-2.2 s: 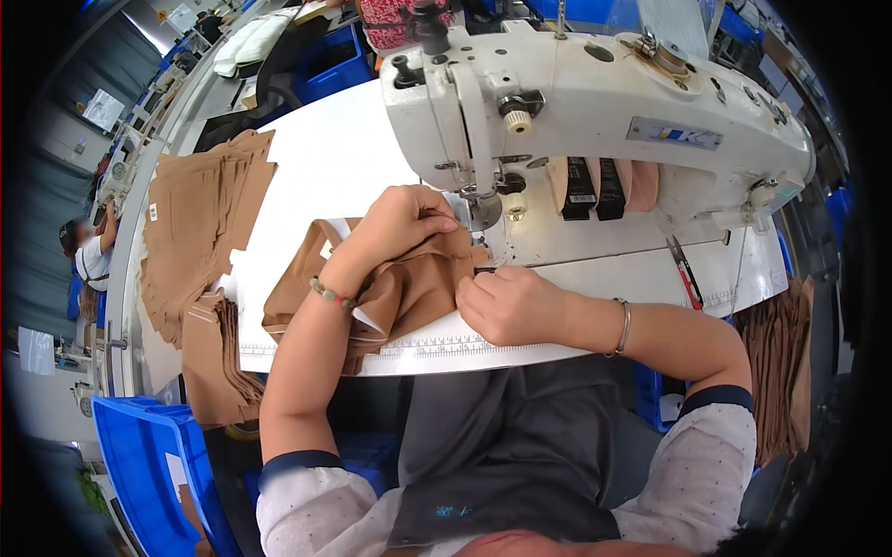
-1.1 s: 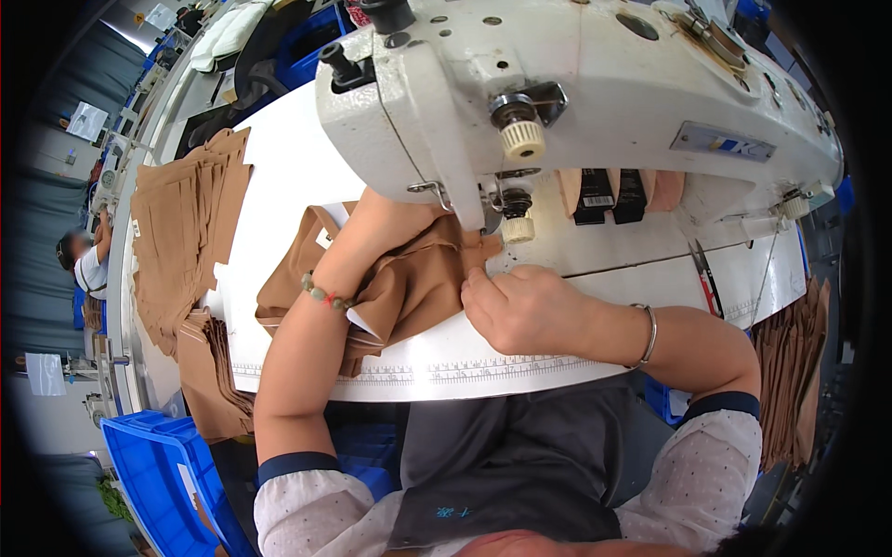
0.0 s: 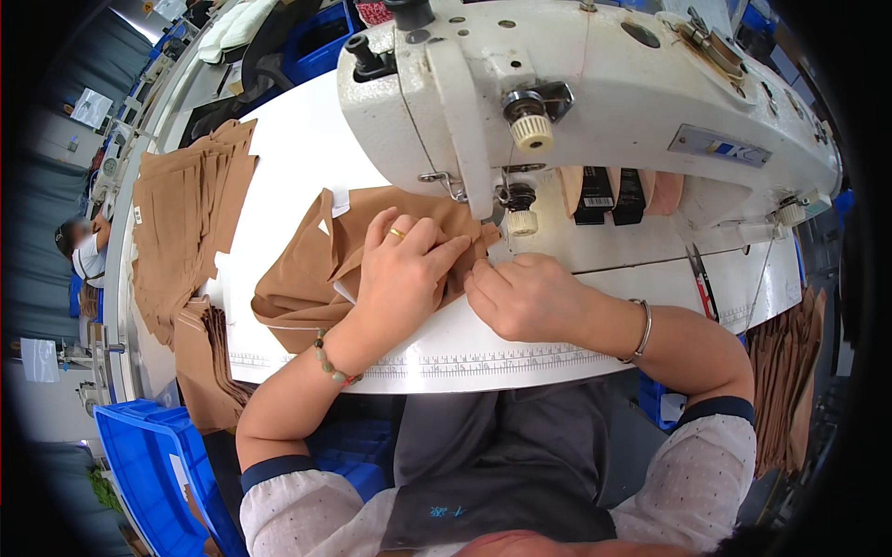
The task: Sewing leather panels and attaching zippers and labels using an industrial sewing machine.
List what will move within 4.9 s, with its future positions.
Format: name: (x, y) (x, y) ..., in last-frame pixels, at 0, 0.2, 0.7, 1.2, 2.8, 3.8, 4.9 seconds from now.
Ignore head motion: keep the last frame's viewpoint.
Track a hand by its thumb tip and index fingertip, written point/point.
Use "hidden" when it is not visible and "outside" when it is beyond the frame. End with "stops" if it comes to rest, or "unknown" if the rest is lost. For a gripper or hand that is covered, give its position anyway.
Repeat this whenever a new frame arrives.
sewn brown fabric pouch: (355, 265) (356, 261) (350, 240) (338, 225) (374, 333) (419, 305) (471, 305)
left hand: (444, 265)/(461, 238) (456, 276)/(468, 242) (453, 237)/(462, 203) (446, 206)/(443, 200) (306, 369)/(282, 363) (233, 299)/(261, 288) (320, 274)/(295, 253)
right hand: (490, 295)/(482, 282) (496, 302)/(487, 284) (493, 273)/(489, 258) (494, 263)/(486, 248) (488, 252)/(476, 250) (648, 290)/(629, 275) (449, 384)/(432, 352)

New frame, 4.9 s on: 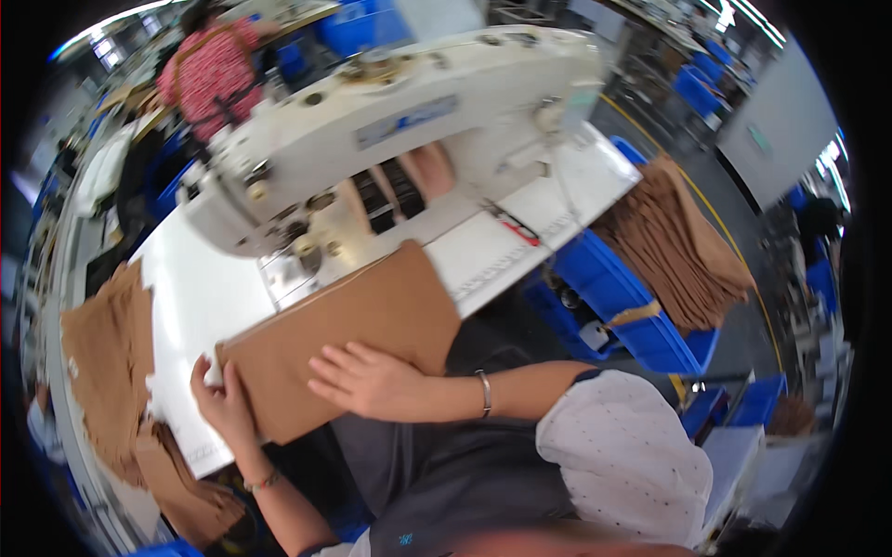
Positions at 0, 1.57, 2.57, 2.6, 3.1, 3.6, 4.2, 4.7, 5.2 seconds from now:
sewn brown fabric pouch: (339, 341) (682, 226) hidden hidden hidden hidden hidden hidden hidden
brown panel with pocket and white logo patch: (98, 365) (98, 365) (90, 383) (90, 376) (211, 360) (227, 371) (220, 312) (255, 308) hidden
brown panel with white stripe: (178, 487) (178, 487) (178, 487) (178, 487) (178, 487) (179, 496) (264, 387) stops
left hand: (223, 369)/(199, 360) (244, 369)/(236, 364) (106, 381)/(108, 384) (112, 368)/(116, 371) (225, 399)/(219, 385) (149, 465)/(157, 465) (268, 320)/(246, 312) (265, 331)/(230, 335) (295, 310)/(272, 311)
right hand: (350, 407)/(319, 385) (708, 216)/(725, 209) (611, 199)/(627, 155) (597, 208)/(609, 164) (322, 400)/(293, 364) (319, 393)/(287, 355) (327, 390)/(297, 361) (321, 398)/(293, 379) (339, 402)/(318, 385)

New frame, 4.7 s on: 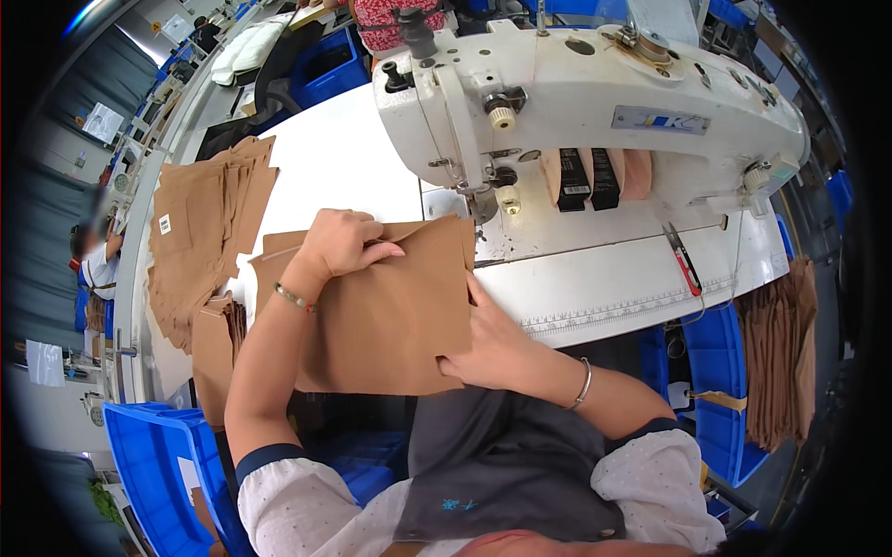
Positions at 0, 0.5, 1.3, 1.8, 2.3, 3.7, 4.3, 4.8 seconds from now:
brown panel with white stripe: (376, 313) (384, 315) (379, 273) (383, 268) (384, 267) (383, 268) (379, 269) (376, 263)
left hand: (401, 253)/(360, 241) (445, 245)/(418, 235) (448, 238)/(436, 219) (447, 223)/(441, 224) (452, 231)/(447, 232) (445, 259)/(442, 260) (450, 253)/(442, 251) (454, 245)/(443, 245)
right hand: (436, 346)/(416, 315) (450, 357)/(438, 332) (459, 246)/(456, 249) (461, 251)/(460, 255) (462, 251)/(458, 255) (469, 247)/(468, 235) (471, 254)/(466, 250) (473, 256)/(462, 247)

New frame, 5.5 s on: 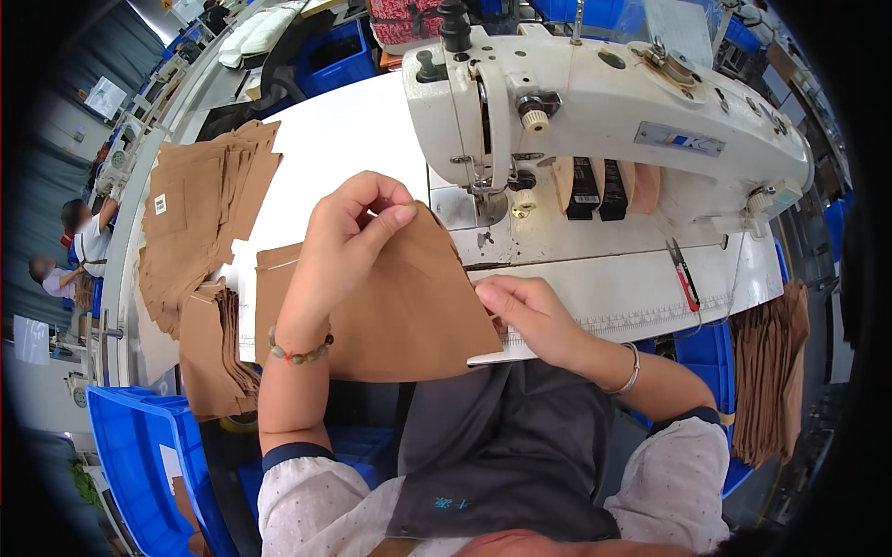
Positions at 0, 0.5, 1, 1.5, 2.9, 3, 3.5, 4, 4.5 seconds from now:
brown panel with white stripe: (379, 304) (365, 322) (348, 317) (387, 305) (379, 301) (381, 304) (388, 299) stops
left hand: (409, 209)/(403, 211) (314, 227)/(315, 223) (430, 219)/(431, 216) (472, 222)/(472, 222) (468, 203)/(464, 198) (469, 203)/(465, 198) (462, 209)/(456, 195) (451, 218)/(444, 208) (453, 204)/(434, 202)
right hand: (472, 303)/(464, 308) (444, 343)/(471, 342) (396, 364)/(411, 366) (495, 258)/(490, 250) (499, 248)/(491, 237) (499, 245)/(491, 236) (500, 272)/(493, 256) (495, 307)/(487, 286) (491, 295)/(484, 271)

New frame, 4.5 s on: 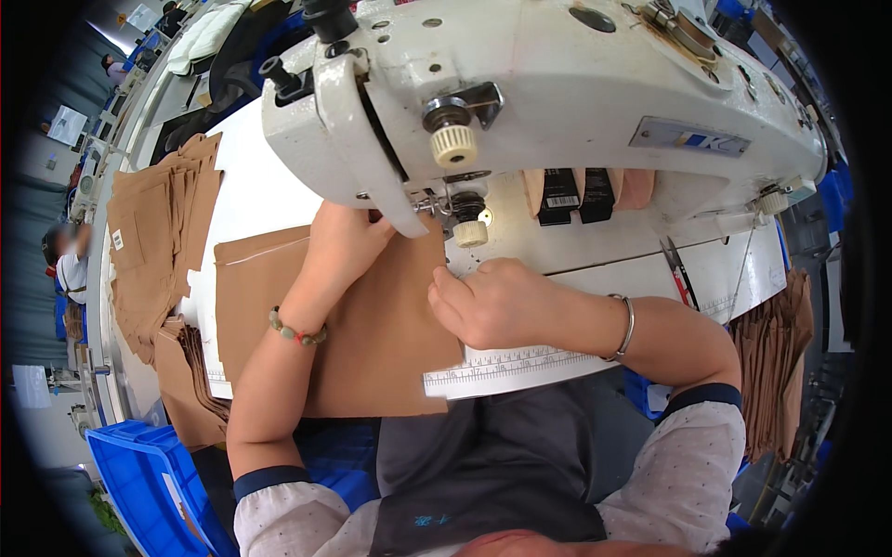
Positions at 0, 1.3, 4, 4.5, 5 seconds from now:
brown panel with white stripe: (348, 323) (341, 312) (326, 293) stops
black barcode care label: (560, 191) (560, 191) (458, 289) (454, 286) (489, 275)
black printed care label: (598, 192) (598, 192) (598, 192) (599, 183) (466, 292)
left hand: (407, 210)/(388, 208) (264, 245)/(252, 245) (462, 270)/(478, 275) (463, 265)/(474, 269) (464, 277)/(469, 281)
right hand: (457, 313)/(447, 288) (466, 345)/(451, 327) (571, 253)/(570, 240) (617, 198)/(618, 192) (466, 320)/(483, 327)

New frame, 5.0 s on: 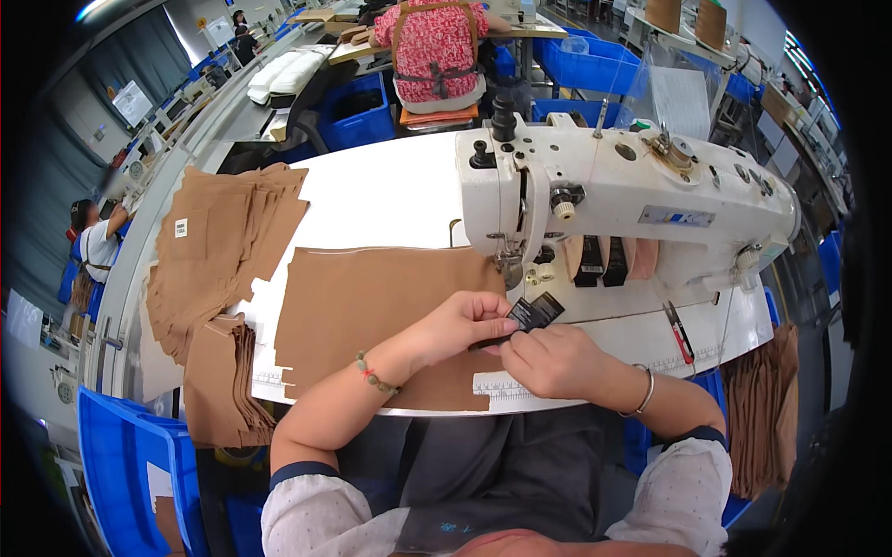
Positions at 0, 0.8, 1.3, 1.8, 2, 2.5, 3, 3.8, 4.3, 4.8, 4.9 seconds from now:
brown panel with white stripe: (383, 317) (383, 317) (383, 317) (383, 317) (383, 317) (396, 320) (396, 314) (362, 294) (364, 293) (366, 292) (372, 293)
black barcode care label: (537, 313) (482, 306) (484, 309) (483, 314) (479, 328) (466, 409) (510, 385) (478, 307) (480, 307) (458, 305) (456, 304)
black printed care label: (527, 316) (500, 300) (504, 302) (500, 306) (496, 318) (482, 397) (524, 378) hidden hidden hidden hidden
left hand: (513, 319)/(515, 323) (470, 312)/(471, 295) (476, 310)/(474, 298) (483, 312)/(480, 298) (495, 329)/(491, 318) (494, 427)/(489, 419) (508, 385)/(505, 381) (476, 298)/(467, 298) unknown
right hand: (512, 351)/(526, 356) (519, 313)/(517, 301) (518, 316)/(518, 308) (515, 318)/(515, 312) (511, 334)/(510, 327) (505, 367)/(503, 362) (501, 325)/(496, 318) (525, 294)/(535, 297) (516, 308)/(515, 304) (517, 322)/(505, 315) (515, 322)/(504, 315)

